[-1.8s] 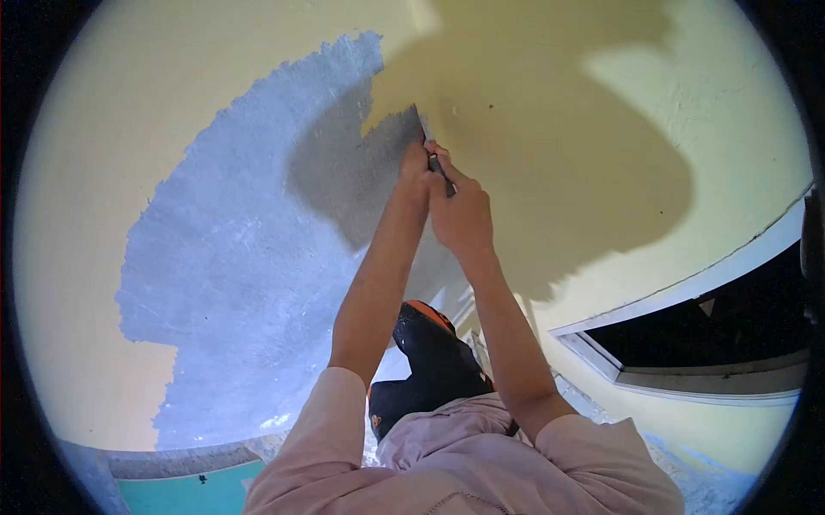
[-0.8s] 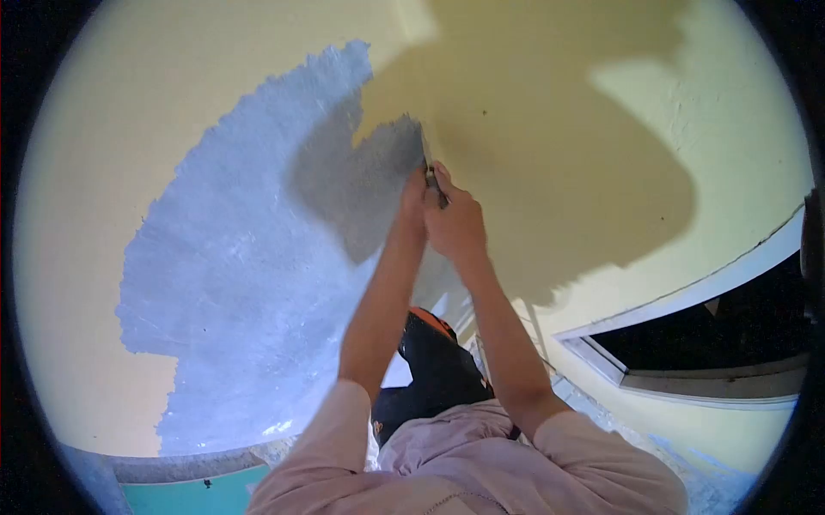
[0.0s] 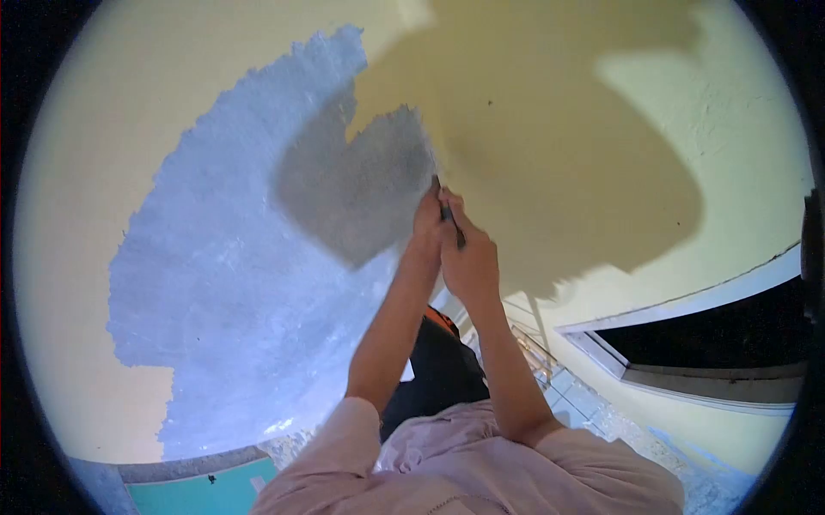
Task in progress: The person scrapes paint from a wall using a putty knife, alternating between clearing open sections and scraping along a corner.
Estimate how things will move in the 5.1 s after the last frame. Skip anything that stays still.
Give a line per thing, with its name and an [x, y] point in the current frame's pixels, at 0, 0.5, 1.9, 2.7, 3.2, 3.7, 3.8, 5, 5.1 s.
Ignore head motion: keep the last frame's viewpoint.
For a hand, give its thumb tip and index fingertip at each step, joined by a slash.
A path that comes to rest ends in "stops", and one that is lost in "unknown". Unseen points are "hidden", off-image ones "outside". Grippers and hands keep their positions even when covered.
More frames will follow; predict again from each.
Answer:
putty knife with dark handle: [445, 209] [445, 183] [504, 229] outside outside outside outside outside outside
left hand: [436, 174]/[440, 177] [441, 172]/[450, 178] [447, 209]/[463, 215] [302, 72]/[288, 39] [299, 75]/[285, 41] [294, 74]/[286, 43] [294, 74]/[287, 44] stops
right hand: [440, 218]/[447, 197] [450, 216]/[452, 200] [496, 235]/[508, 216] outside outside outside outside outside outside

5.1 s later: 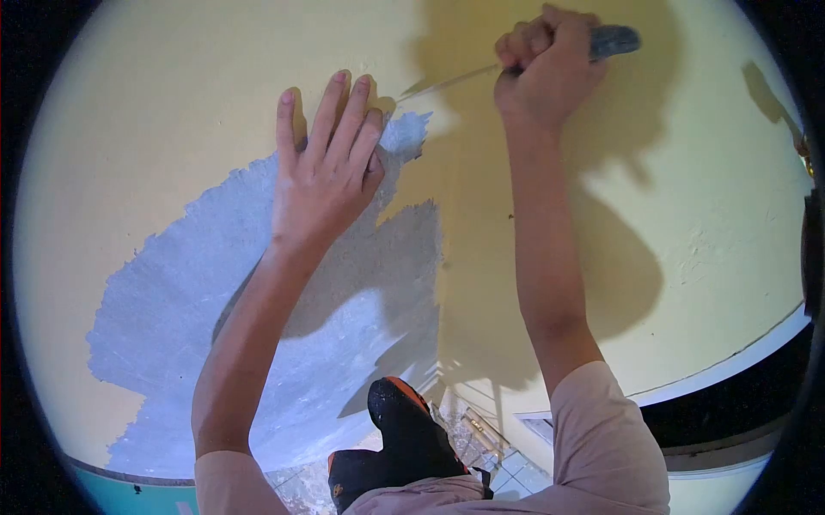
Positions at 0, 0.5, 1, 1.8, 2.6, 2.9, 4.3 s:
putty knife with dark handle: [522, 62] [508, 86] [498, 108] [534, 120] [515, 143] [500, 154] [451, 216]
right hand: [553, 4]/[565, 36] [530, 33]/[538, 53] [538, 59]/[539, 71] [531, 79]/[543, 90] [506, 109]/[537, 117] [503, 131]/[526, 142] [456, 181]/[470, 198]

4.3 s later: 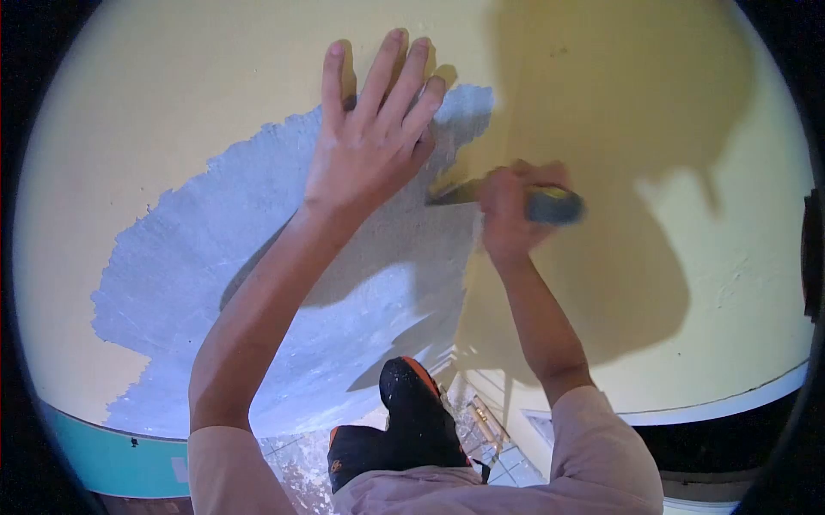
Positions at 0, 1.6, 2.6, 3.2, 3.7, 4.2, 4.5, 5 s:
putty knife with dark handle: [505, 200] [553, 158] [554, 155] [539, 157] [508, 176] [519, 169] [547, 247] [611, 171]
right hand: [514, 163]/[527, 183] [563, 117]/[587, 134] [611, 164]/[561, 134] [575, 152]/[547, 130] [510, 162]/[519, 141] [551, 145]/[556, 139] [582, 227]/[598, 221] [712, 132]/[685, 131]

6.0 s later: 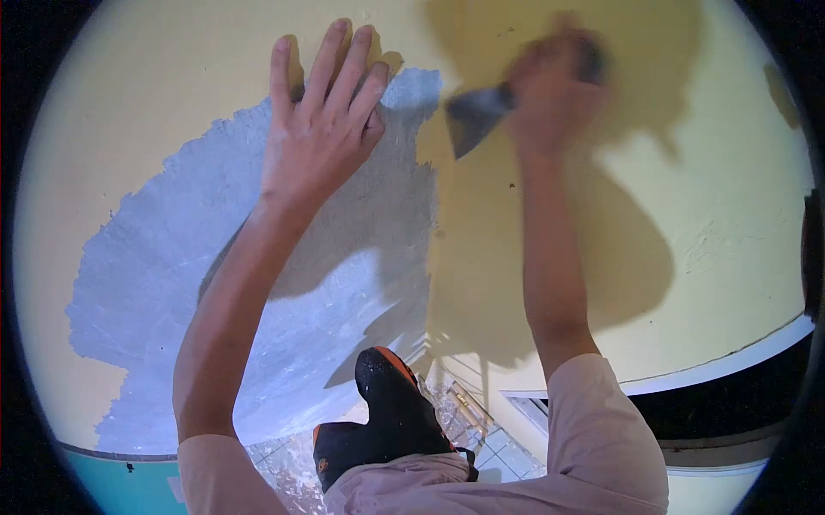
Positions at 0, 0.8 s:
putty knife with dark handle: [518, 94] [537, 69]
right hand: [528, 25]/[521, 53] [565, 10]/[567, 26]

